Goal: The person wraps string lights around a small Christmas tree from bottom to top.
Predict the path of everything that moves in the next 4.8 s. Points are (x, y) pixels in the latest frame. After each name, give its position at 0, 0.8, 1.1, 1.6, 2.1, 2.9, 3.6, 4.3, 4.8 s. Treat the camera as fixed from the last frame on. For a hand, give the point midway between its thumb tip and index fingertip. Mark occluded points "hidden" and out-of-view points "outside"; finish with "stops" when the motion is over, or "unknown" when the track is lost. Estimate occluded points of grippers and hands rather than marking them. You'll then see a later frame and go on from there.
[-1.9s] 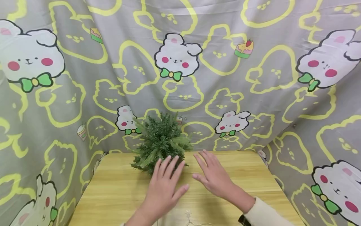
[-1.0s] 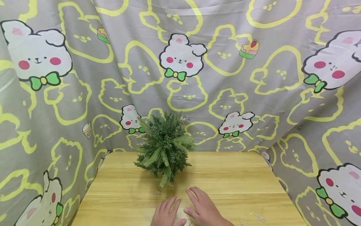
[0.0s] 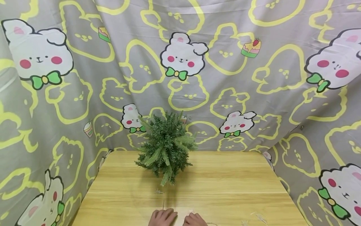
clear star string lights: (211, 223) (187, 214) (186, 207) (182, 203) (179, 196) (190, 207) (200, 198) (204, 199) (204, 202)
left hand: (179, 223) (172, 217) (162, 204) (150, 190) (144, 175) (145, 168) (152, 169) stops
right hand: outside (192, 207) (192, 201) (190, 198) (183, 190) (183, 183) (194, 168) (202, 171) (204, 171)

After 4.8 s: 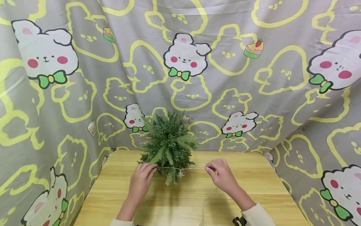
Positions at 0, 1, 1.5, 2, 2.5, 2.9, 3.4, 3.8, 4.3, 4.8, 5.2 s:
clear star string lights: (210, 196) (204, 197) (209, 192) (214, 189) (222, 177) (235, 178) (237, 171) (239, 169) (247, 170) stops
left hand: (156, 170) (203, 173) (200, 172) (200, 172) (197, 170) (197, 171) (198, 172) (199, 172) (195, 170) (193, 168) (192, 168)
right hand: (206, 171) (205, 173) (208, 175) (212, 167) (224, 169) (237, 172) (246, 166) (258, 156) (262, 166) (275, 165) (282, 162)

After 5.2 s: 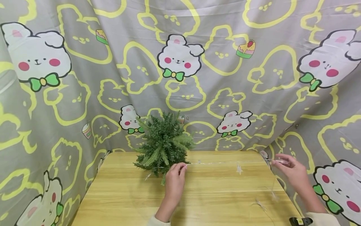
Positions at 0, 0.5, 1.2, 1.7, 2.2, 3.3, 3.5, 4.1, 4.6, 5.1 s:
clear star string lights: (239, 168) (235, 166) (234, 177) (228, 174) (228, 170) (217, 142) (214, 137) (208, 132) (204, 128) (198, 128)
left hand: (187, 167) (186, 167) (210, 157) (240, 152) (236, 149) (216, 119) (211, 113) (205, 104) (197, 99) (187, 100)
right hand: (276, 160) (282, 164) (256, 154) (238, 151) (236, 149) (238, 152) (237, 156) (235, 159) (234, 156) (238, 148)

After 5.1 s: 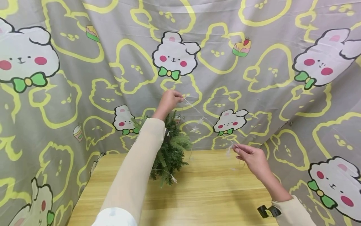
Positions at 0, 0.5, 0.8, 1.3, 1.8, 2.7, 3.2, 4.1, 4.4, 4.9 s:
clear star string lights: (196, 128) (190, 126) (188, 125) (187, 126) (186, 126) (184, 126) (175, 122) (167, 129) (163, 131) (167, 138)
left hand: (184, 99) (171, 97) (169, 99) (169, 99) (166, 99) (165, 99) (157, 103) (156, 111) (154, 111) (166, 131)
right hand: (236, 147) (237, 151) (236, 157) (235, 156) (228, 146) (225, 150) (216, 155) (207, 159) (202, 159) (201, 159)

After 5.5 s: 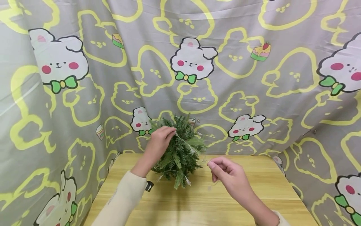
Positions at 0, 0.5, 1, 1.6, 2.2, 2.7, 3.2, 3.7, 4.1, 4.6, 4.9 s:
clear star string lights: (180, 139) (179, 129) (175, 128) (166, 127) (161, 129) (158, 134) (152, 141) (153, 149) (154, 149) (157, 146) (154, 152)
left hand: (176, 132) (168, 114) (161, 104) (151, 102) (151, 109) (150, 114) (150, 116) (151, 127) (150, 128) (151, 126) (150, 131)
right hand: (210, 167) (208, 165) (204, 164) (195, 170) (190, 178) (189, 182) (167, 201) (168, 206) (171, 208) (171, 204) (181, 205)

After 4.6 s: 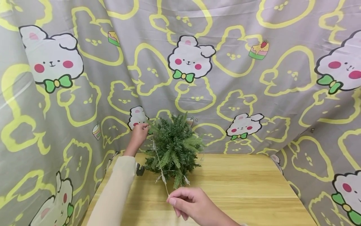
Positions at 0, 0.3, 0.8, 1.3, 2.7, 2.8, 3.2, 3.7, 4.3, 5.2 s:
clear star string lights: (155, 146) (152, 152) (161, 155) (169, 152) (185, 159) (186, 160) (188, 164) (185, 159) (190, 156) (192, 149)
left hand: (149, 126) (147, 131) (150, 137) (153, 140) (183, 161) (185, 163) (186, 167) (184, 164) (189, 160) (192, 154)
right hand: (169, 205) (180, 207) (214, 191) (238, 176) (232, 166) (232, 164) (236, 155) (233, 141) (222, 125) (210, 115)

